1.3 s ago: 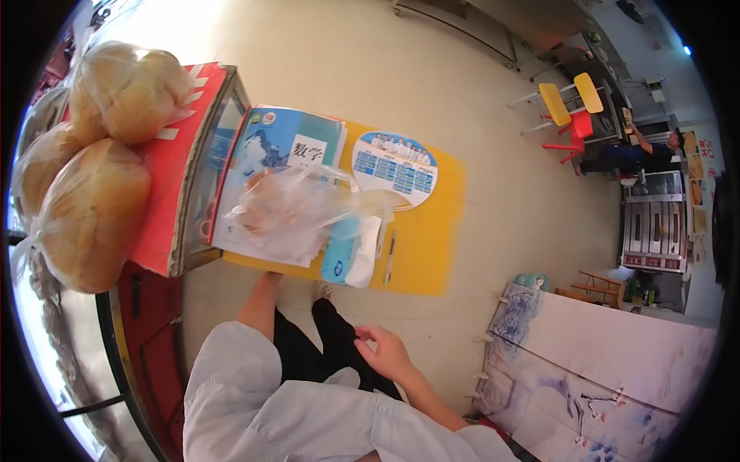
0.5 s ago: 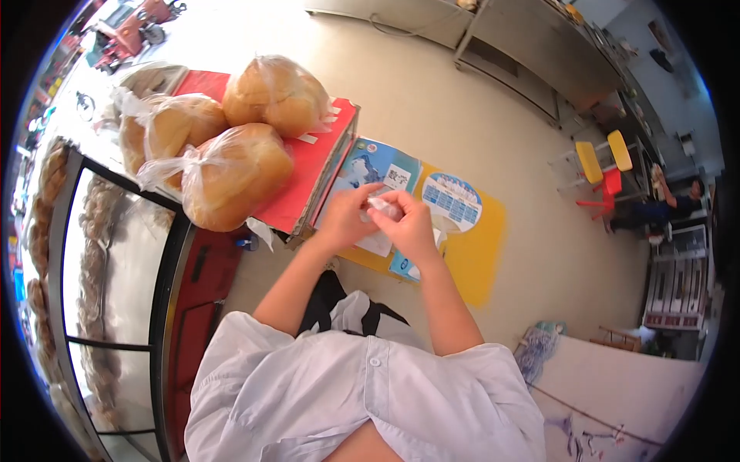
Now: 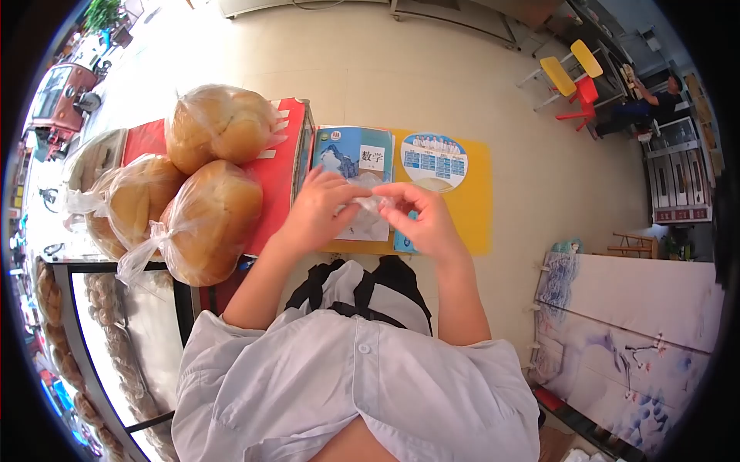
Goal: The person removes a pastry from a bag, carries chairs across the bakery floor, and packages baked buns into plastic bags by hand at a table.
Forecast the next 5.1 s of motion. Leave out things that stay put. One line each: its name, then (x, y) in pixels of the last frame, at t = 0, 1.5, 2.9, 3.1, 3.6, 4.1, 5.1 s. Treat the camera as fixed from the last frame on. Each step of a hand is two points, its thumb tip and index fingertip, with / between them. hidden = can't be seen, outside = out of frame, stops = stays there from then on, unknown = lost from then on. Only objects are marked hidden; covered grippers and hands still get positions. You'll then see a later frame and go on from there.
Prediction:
small clear plastic bag of pastries: (370, 210) (346, 220) (369, 212) (381, 209) (392, 214) (417, 199) (371, 224)
left hand: (348, 208)/(359, 191) (314, 245)/(307, 241) (335, 224)/(330, 217) (377, 235)/(368, 194) (402, 227)/(399, 224) (391, 241)/(388, 209) (382, 226)/(386, 236)
right hand: (387, 212)/(382, 194) (358, 219)/(355, 210) (418, 230)/(417, 195) (411, 228)/(409, 201) (378, 253)/(369, 218) (370, 244)/(360, 225) (395, 229)/(389, 218)

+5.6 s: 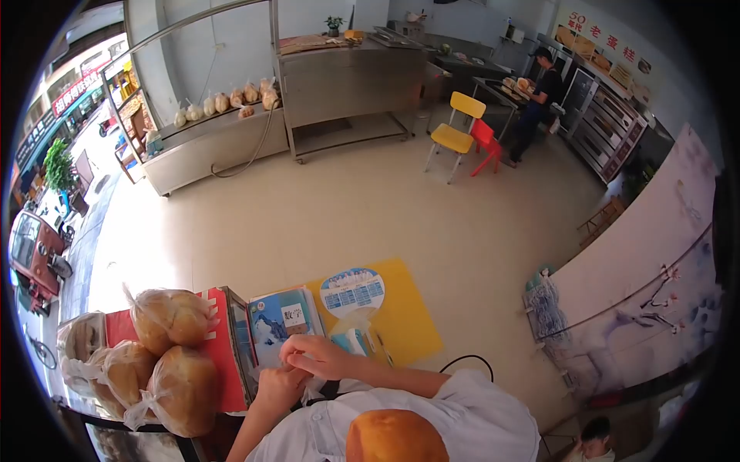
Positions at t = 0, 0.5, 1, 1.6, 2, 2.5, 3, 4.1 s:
small clear plastic bag of pastries: (311, 385) (308, 367) (290, 366) (290, 354) (317, 377) (314, 407) outside outside
small golden-brown pastry: (395, 438) (395, 438) (395, 438) (395, 438) (395, 438) (395, 438) (395, 438) outside
left hand: (306, 379)/(306, 375) (299, 374)/(301, 365) (271, 363)/(271, 356) (293, 365)/(306, 359) (329, 382)/(324, 375) (323, 401)/(318, 396) outside unknown
right hand: (292, 359)/(293, 360) (293, 340)/(307, 352) (291, 345)/(300, 354) (311, 351)/(322, 356) (302, 365)/(312, 365) (327, 386)/(341, 380) outside (200, 454)/(203, 456)

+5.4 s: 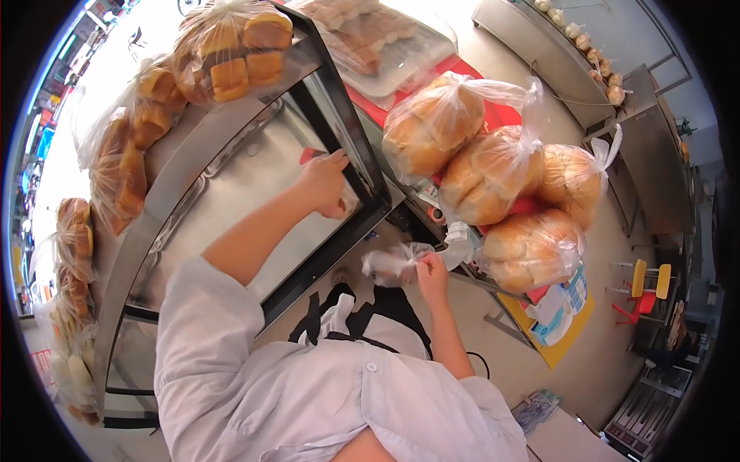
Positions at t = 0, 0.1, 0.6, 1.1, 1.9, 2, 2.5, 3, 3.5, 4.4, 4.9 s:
small clear plastic bag of pastries: (391, 266) (390, 252) (299, 185) (281, 194) (281, 194) (281, 194) (281, 194) hidden hidden hidden hidden
small golden-brown pastry: (340, 208) (323, 221) (245, 255) (212, 250) (335, 186) (351, 193) (541, 394) outside outside (634, 430) (653, 405)
black-framed sliding glass door: (254, 214) (235, 231) (208, 260) (205, 258) (252, 224) (260, 225) (386, 410) hidden hidden hidden hidden
left hand: (336, 211)/(327, 189) (321, 227)/(310, 204) (276, 274)/(276, 255) (257, 263)/(264, 245) (333, 184)/(343, 169) (336, 180)/(348, 165) (519, 386)/(542, 335) (553, 451)/(548, 452) (563, 460)/outside (627, 428)/(633, 423) (653, 402)/(654, 400)
right hand: (421, 264)/(422, 265) (417, 257)/(416, 259) (312, 193)/(310, 195) (345, 238)/(346, 233) (389, 321)/(393, 316) (397, 328)/(401, 323) (472, 380)/(475, 374) outside outside (597, 431)/(599, 429) (546, 422)/(540, 425)

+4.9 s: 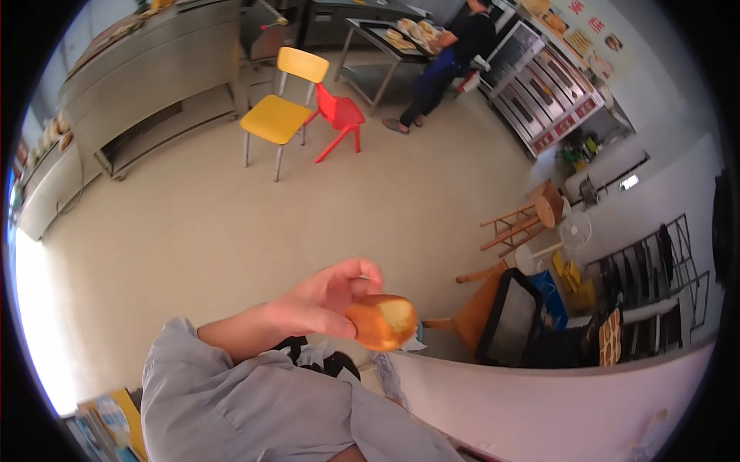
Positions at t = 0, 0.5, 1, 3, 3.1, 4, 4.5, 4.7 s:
small golden-brown pastry: (382, 321) (496, 137) (449, 52) (337, 16) (340, 20) (446, 81) (462, 108) (455, 100)
small red plastic chair: (339, 118) (339, 118) (339, 118) (388, 129) (393, 143) (411, 230) (412, 268) (410, 275)
left hand: (351, 335)/(380, 281) (470, 141)/(491, 124) (437, 57)/(438, 45) (335, 14)/(340, 19) (339, 17)/(344, 23) (444, 75)/(449, 87) (460, 98)/(462, 108) (452, 91)/(455, 100)
right hand: (377, 388)/(380, 392) (406, 327)/(405, 332) (443, 164)/(443, 169) (403, 123)/(404, 122) (402, 137)/(405, 138) (441, 228)/(443, 235) (446, 264)/(447, 274) (404, 248)/(404, 257)

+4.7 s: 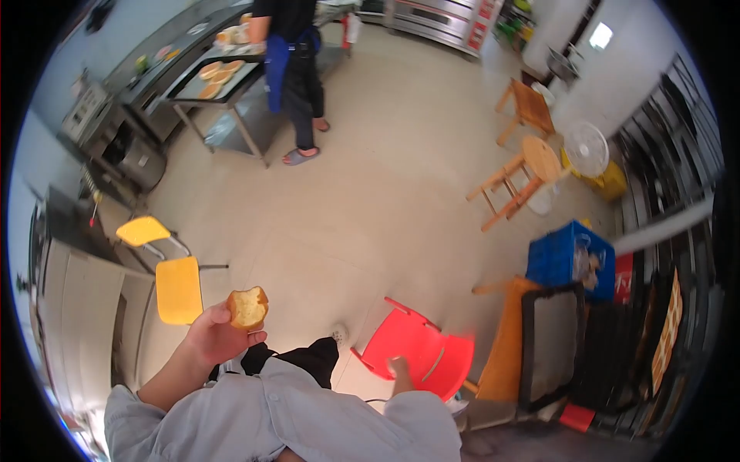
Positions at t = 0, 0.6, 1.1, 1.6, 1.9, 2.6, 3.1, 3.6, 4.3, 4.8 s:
small golden-brown pastry: (247, 308) (116, 340) (100, 364) (100, 346) (103, 352) (232, 439) (358, 444) (396, 424) (425, 400) (415, 438)
small red plastic chair: (414, 352) (373, 316) (397, 343) (418, 366) stops
yellow chair with metal frame: (176, 283) (176, 283) (176, 283) (183, 286) (185, 289) (184, 341) (252, 411) (332, 448) (369, 442) (348, 453)
left hand: (223, 315)/(251, 296) (112, 353)/(116, 330) (101, 374)/(100, 364) (99, 350)/(103, 350) (103, 357)/(107, 359) (240, 441)/(234, 442) (373, 441)/(361, 449) (402, 419)/(400, 428) (429, 395)/(434, 401) (418, 427)/(433, 438)
right hand: (385, 357)/(391, 361) (350, 306)/(356, 303) (192, 269)/(195, 264) (180, 238)/(180, 236) (182, 235)/(183, 233) (188, 319)/(191, 314) (261, 439)/(264, 433) outside (401, 440)/(393, 433) (258, 378)/(253, 375)

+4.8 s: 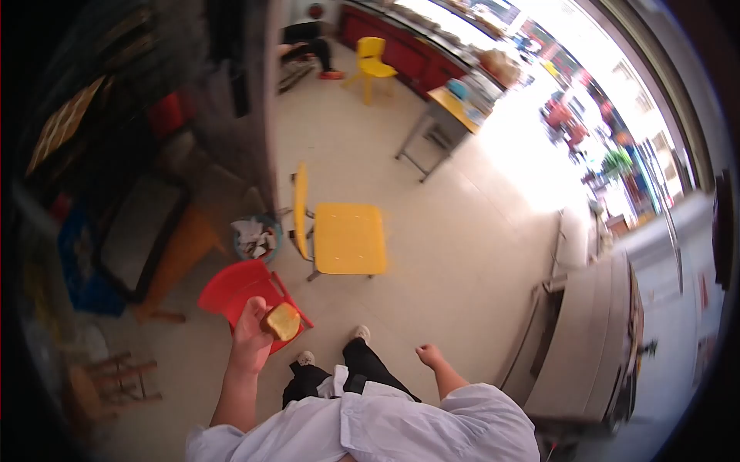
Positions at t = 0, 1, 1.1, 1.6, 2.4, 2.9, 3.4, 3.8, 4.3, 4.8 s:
small golden-brown pastry: (282, 322) outside outside (569, 461) outside outside hidden hidden hidden hidden
left hand: (274, 339)/(264, 308) (559, 459)/(570, 448) outside/(566, 455) (569, 455)/(572, 458) outside outside unknown
right hand: (414, 349)/(417, 349) outside outside outside outside unknown

